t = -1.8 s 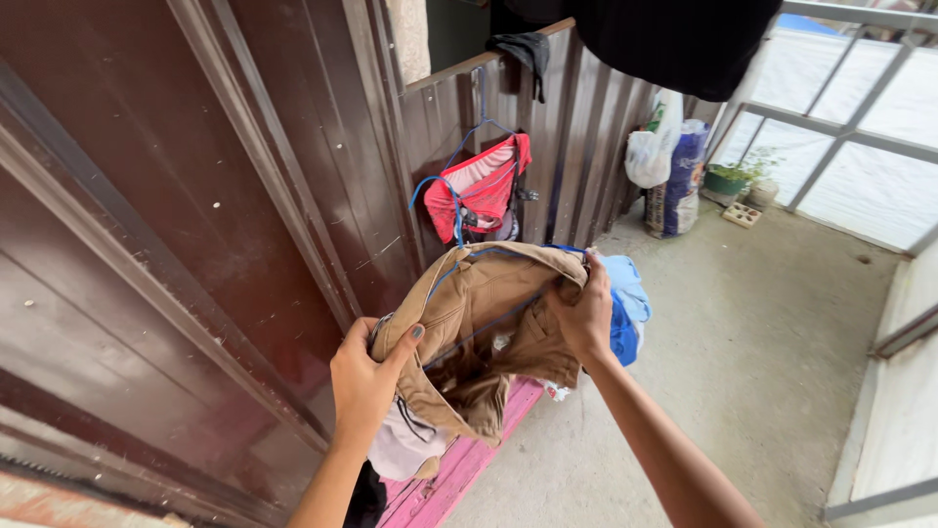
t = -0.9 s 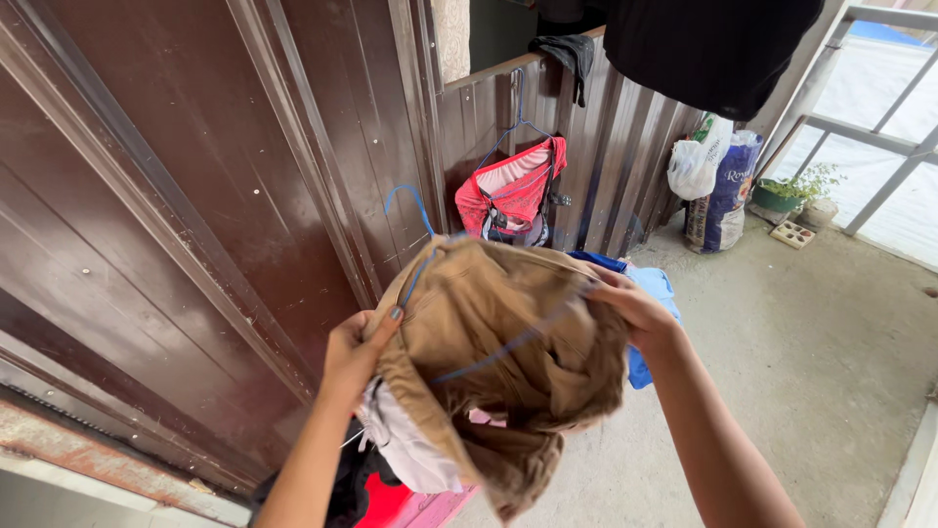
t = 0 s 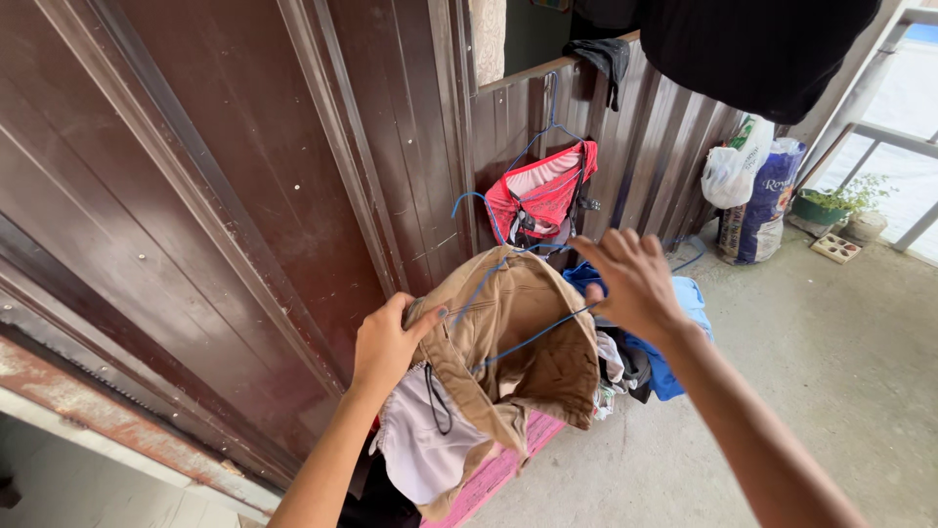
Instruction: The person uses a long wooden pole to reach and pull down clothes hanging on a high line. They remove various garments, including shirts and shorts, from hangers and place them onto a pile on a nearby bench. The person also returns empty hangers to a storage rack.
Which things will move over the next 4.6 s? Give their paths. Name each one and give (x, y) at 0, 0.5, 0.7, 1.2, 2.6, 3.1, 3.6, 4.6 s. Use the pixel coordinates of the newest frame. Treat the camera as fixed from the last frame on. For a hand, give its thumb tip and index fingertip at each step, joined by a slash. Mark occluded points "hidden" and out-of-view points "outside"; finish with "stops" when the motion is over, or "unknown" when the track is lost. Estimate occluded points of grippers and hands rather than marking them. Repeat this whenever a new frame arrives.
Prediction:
brown khaki shorts: (495, 359) (545, 350) (576, 351) hidden outside (910, 384) outside outside
blue wire hanger: (528, 286) (541, 290) (535, 304) (562, 330) (658, 231) (756, 263) (773, 201) (728, 185)
bunch of white wire hangers: hidden hidden hidden hidden (562, 352) (568, 327) (611, 299) (700, 265)
beige satin garment: (477, 434) (484, 449) (492, 434) hidden (590, 380) (573, 377) (610, 370) (667, 329)
red garment: (406, 479) (408, 474) (422, 459) (460, 420) (604, 337) (611, 317) (656, 287) (716, 243)
large black garment: (378, 502) (376, 452) (417, 455) (481, 481) (519, 445) (517, 398) (581, 376) (695, 371)
dark underwear with pale waistband: hidden hidden hidden hidden (540, 375) (561, 343) (583, 311) (682, 290)
left hand: (443, 311)/(415, 312) (460, 357)/(426, 344) (488, 326)/(473, 317) (521, 285)/(528, 283) (553, 306)/(545, 317) (558, 281)/(563, 297) (571, 253)/(573, 270) (666, 231)/(672, 241)
right hand: (597, 289)/(572, 237) (633, 300)/(607, 240) (618, 336)/(593, 259) (650, 395)/(617, 294) (722, 367)/(726, 347) (781, 355)/(800, 356) (760, 264)/(763, 276) (684, 289)/(691, 267)

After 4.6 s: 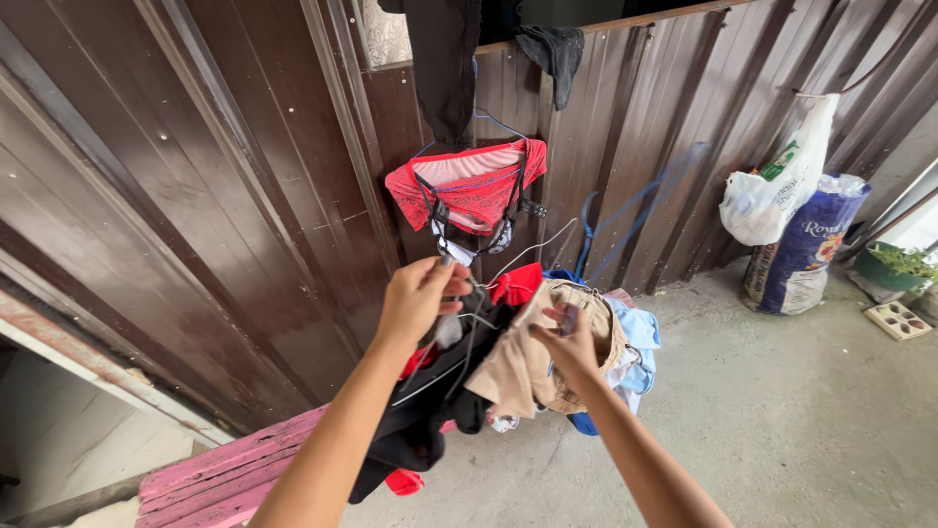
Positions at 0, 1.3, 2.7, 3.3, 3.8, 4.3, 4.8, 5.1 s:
blue wire hanger: (623, 220) (771, 131) (572, 247) (469, 311) (499, 351) (473, 278) (391, 360) (343, 389)
bunch of white wire hangers: (484, 308) (428, 322) (448, 316) (410, 309) (320, 357) (270, 347) (284, 354) (299, 343)
beige satin garment: (513, 367) (623, 321) (536, 320) stops
small black garment: (469, 408) (444, 422) (487, 385) (471, 378) (475, 405) (460, 369) (385, 389) (385, 389)
red garment: (513, 287) (463, 307) (506, 296) (428, 391) (361, 374) (294, 322) (332, 339) (343, 343)
large black garment: (410, 425) (375, 434) (423, 409) (400, 437) (307, 471) (231, 466) (226, 463) (240, 459)
dark underwear with pale waistband: (447, 331) (398, 340) (432, 320) (388, 327) (304, 363) (239, 374) (255, 383) (267, 380)
left hand: (447, 261)/(463, 273) (400, 255)/(416, 272) (406, 239)/(425, 252) (340, 245)/(362, 255) (266, 287)/(289, 295) (209, 299)/(236, 314) (227, 317)/(258, 335) (239, 304)/(273, 332)
right hand: (535, 329)/(558, 306) (649, 240)/(669, 221) (500, 383)/(514, 350) (497, 379)/(507, 348) (530, 413)/(537, 395) (491, 356)/(504, 342) (454, 342)/(463, 321) (433, 333)/(425, 316)

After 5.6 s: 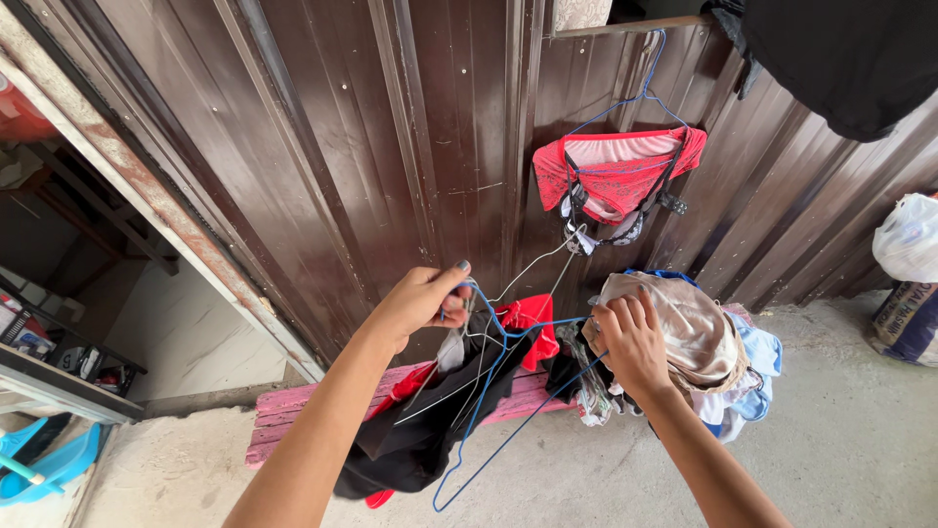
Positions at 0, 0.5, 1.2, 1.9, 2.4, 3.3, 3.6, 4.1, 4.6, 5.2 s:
blue wire hanger: (510, 374) (506, 352) (533, 312) (601, 228) (532, 332) (568, 374) (562, 385) (582, 368) (565, 374) (600, 302)
bunch of white wire hangers: (491, 330) (513, 329) (488, 305) (521, 279) (518, 327) (581, 328) (576, 339) (554, 332) (553, 335) (552, 294)
red garment: (531, 326) (584, 335) (598, 390) (507, 481) (756, 435) (846, 387) stops
large black garment: (425, 418) (439, 413) (472, 376) (553, 330) (456, 410) (532, 397) (560, 397) (520, 414) (497, 414) (534, 428)
dark underwear with pale waistband: (457, 349) (461, 337) (480, 304) (513, 276) (471, 338) (512, 351) (500, 375) (503, 353) (503, 355) (546, 333)
grey wire hanger: hidden hidden hidden hidden hidden (642, 313) (627, 331) (625, 302) (635, 299) (595, 236)
left hand: (462, 264)/(465, 297) (473, 255)/(454, 281) (404, 222)/(378, 252) (430, 196)/(408, 235) (491, 251)/(480, 281) (505, 260)/(479, 285) (479, 272)/(454, 292) (493, 259)/(472, 279) (499, 259)/(471, 283) (464, 236)/(447, 264)
right hand: (601, 330)/(597, 308) (575, 342)/(590, 292) (615, 354)/(609, 352) (562, 437)/(566, 424) (748, 344)/(751, 368) (674, 311)/(662, 319) (732, 310)/(717, 321) (632, 313)/(628, 293) (613, 328)/(612, 301) (627, 381)/(632, 377)

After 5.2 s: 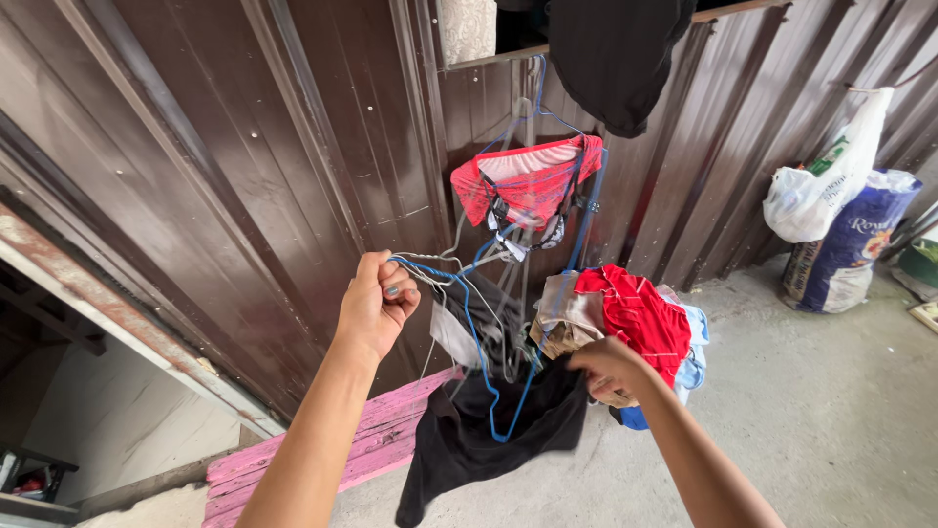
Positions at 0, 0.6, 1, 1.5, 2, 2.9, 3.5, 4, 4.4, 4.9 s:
blue wire hanger: (520, 293) (498, 322) (463, 360) (459, 364) (476, 365) (398, 395) (409, 397) (398, 388) (397, 399) (422, 408)
bunch of white wire hangers: (476, 293) (462, 335) (470, 343) (473, 343) (468, 358) (396, 352) (406, 317) (398, 380) (391, 385) (442, 400)
large black garment: (491, 425) (615, 437) (651, 266) (617, 306) stops
dark underwear with pale waistband: (476, 330) (454, 363) (435, 372) (471, 356) (500, 364) (488, 341) (468, 341) (457, 324) (453, 354) (429, 335)
grey wire hanger: (506, 235) (499, 286) (492, 335) (508, 326) (532, 349) (484, 305) (516, 321) (549, 332) (559, 298) (587, 286)
left hand: (387, 252)/(374, 280) (421, 264)/(415, 286) (436, 286)/(434, 312) (468, 273)/(462, 299) (454, 280)/(447, 275) (436, 306)/(445, 301) (454, 303)/(444, 306) (434, 291)/(424, 291) (414, 301)/(418, 298) (408, 306)/(409, 303)
right hand: (570, 365)/(575, 361) (594, 368)/(604, 380) (692, 251)/(702, 253) (539, 325)/(537, 296) (500, 334)/(503, 321) (510, 315)/(496, 297) (513, 313)/(507, 294) (537, 334)/(530, 328) (572, 308)/(569, 306) (609, 267)/(603, 259)

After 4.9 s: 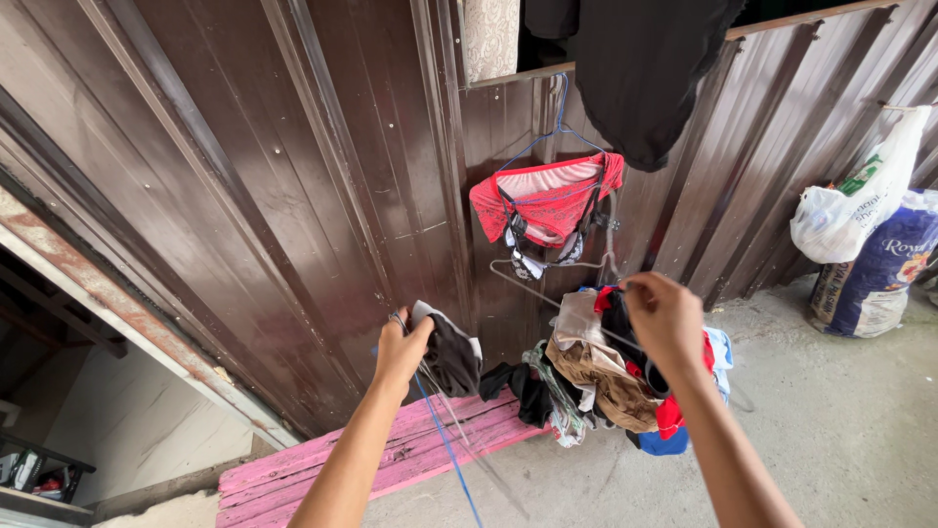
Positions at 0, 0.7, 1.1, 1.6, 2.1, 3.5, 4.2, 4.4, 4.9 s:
blue wire hanger: (437, 425) (476, 374) (491, 377) (445, 426) (443, 429) (477, 430) outside outside outside
bunch of white wire hangers: (457, 418) (446, 370) (455, 362) (430, 412) (438, 414) (468, 426) outside outside outside
dark underwear with pale waistband: (447, 352) (481, 337) (498, 329) (548, 382) (548, 364) (552, 399) stops
grey wire hanger: (608, 308) (505, 374) (498, 380) (452, 426) (453, 428) (473, 427) outside outside outside
left hand: (426, 321)/(427, 318) (456, 302)/(457, 302) (464, 296)/(484, 299) (437, 352)/(457, 330) (424, 372)/(442, 352) (449, 411)/(429, 372) outside outside outside
right hand: (631, 289)/(625, 281) (519, 354)/(507, 347) (504, 343)/(523, 311) (550, 342)/(548, 337) (591, 378)/(587, 363) (463, 367)/(473, 376) (37, 471)/(83, 464) outside outside

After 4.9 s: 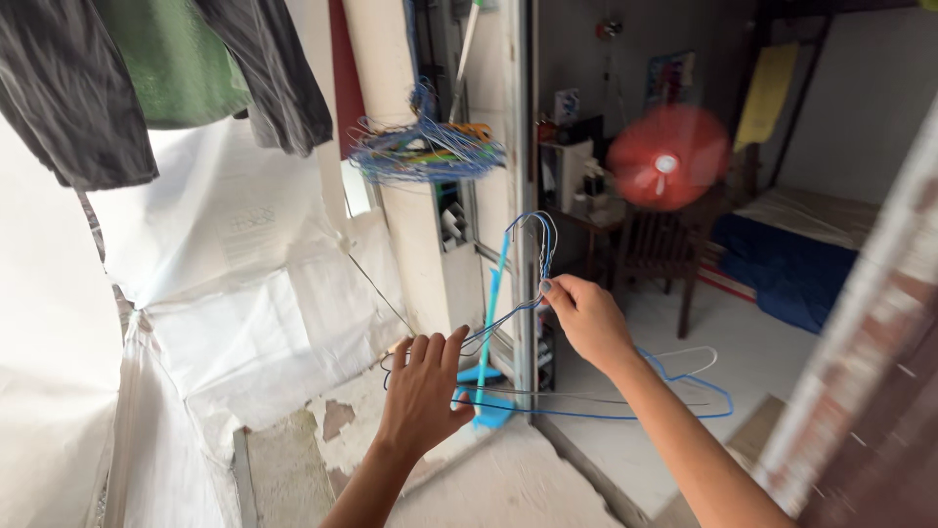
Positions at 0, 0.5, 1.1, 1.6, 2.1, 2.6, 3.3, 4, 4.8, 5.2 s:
blue wire hanger: (554, 367) (438, 185) (395, 112) (342, 91) (342, 91) hidden hidden hidden hidden hidden
bunch of white wire hangers: (550, 355) (435, 181) (396, 108) (346, 91) (346, 91) hidden hidden hidden hidden hidden
grey wire hanger: (547, 361) (434, 184) (393, 110) (344, 91) (344, 91) hidden hidden hidden hidden hidden
left hand: (461, 406)/(458, 329) (433, 257)/(400, 205) (387, 124)/(373, 95) (404, 116)/(400, 101) (489, 133)/(509, 130) (587, 182)/(640, 181) outside unknown
right hand: (545, 284)/(548, 298) (479, 186)/(481, 202) (452, 103)/(455, 115) (445, 117)/(460, 117) (534, 148)/(553, 146) (722, 289)/(784, 295) unknown

